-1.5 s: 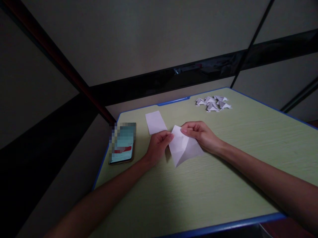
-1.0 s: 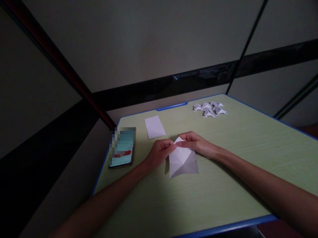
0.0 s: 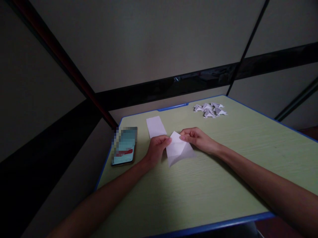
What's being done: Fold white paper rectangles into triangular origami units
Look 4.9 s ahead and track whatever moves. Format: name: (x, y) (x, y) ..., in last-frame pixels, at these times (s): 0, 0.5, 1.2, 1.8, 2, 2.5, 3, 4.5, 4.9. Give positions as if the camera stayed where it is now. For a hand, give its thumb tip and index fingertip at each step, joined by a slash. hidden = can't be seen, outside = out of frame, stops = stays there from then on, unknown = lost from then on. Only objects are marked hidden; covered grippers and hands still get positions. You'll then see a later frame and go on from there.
white folded paper: (178, 148) (180, 147) (177, 142) (177, 132) (177, 134) (177, 138) (176, 144) (180, 143) (177, 140)
left hand: (173, 139)/(170, 146) (171, 136)/(166, 148) (169, 136)/(169, 138) (172, 136)/(168, 134) (171, 137)/(170, 128) (169, 135)/(170, 136) (174, 139)/(173, 142) (178, 141)/(180, 145) (174, 138)/(177, 141)
right hand: (179, 137)/(182, 142) (180, 135)/(193, 142) (178, 138)/(179, 127) (175, 141)/(175, 135) (174, 140)/(174, 137) (174, 143)/(174, 143) (175, 152)/(177, 151) (176, 143)/(182, 142) (184, 134)/(182, 131)

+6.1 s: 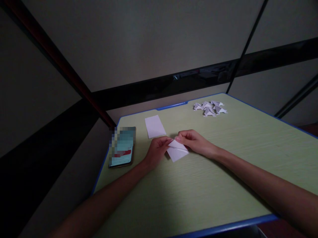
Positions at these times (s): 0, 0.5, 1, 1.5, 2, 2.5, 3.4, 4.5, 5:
white folded paper: (177, 150) (176, 148) (175, 149) (175, 151) (176, 151) (178, 151) (178, 148) (177, 145) (172, 142)
left hand: (174, 140)/(174, 147) (173, 138)/(172, 146) (175, 143)/(174, 146) (175, 149)/(175, 148) (175, 148)/(175, 149) (179, 145)/(174, 149) (180, 148)/(177, 149) (175, 140)/(176, 145) (169, 136)/(171, 142)
right hand: (174, 138)/(184, 146) (173, 144)/(179, 149) (175, 141)/(179, 144) (177, 141)/(181, 145) (178, 141)/(181, 145) (175, 140)/(178, 141) (175, 143)/(177, 143) (176, 137)/(172, 136) (178, 142)/(173, 135)

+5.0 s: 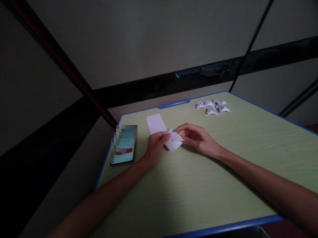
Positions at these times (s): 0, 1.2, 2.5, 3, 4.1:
white folded paper: (173, 140) (178, 144) (177, 146) stops
left hand: (171, 135)/(172, 140) (178, 144)/(179, 146) (179, 143)/(177, 150) (178, 142)/(175, 150) (177, 142)/(174, 148)
right hand: (180, 140)/(175, 134) (177, 139)/(180, 139) (178, 139)/(178, 141) (176, 140)/(180, 139) (176, 140)/(181, 145)

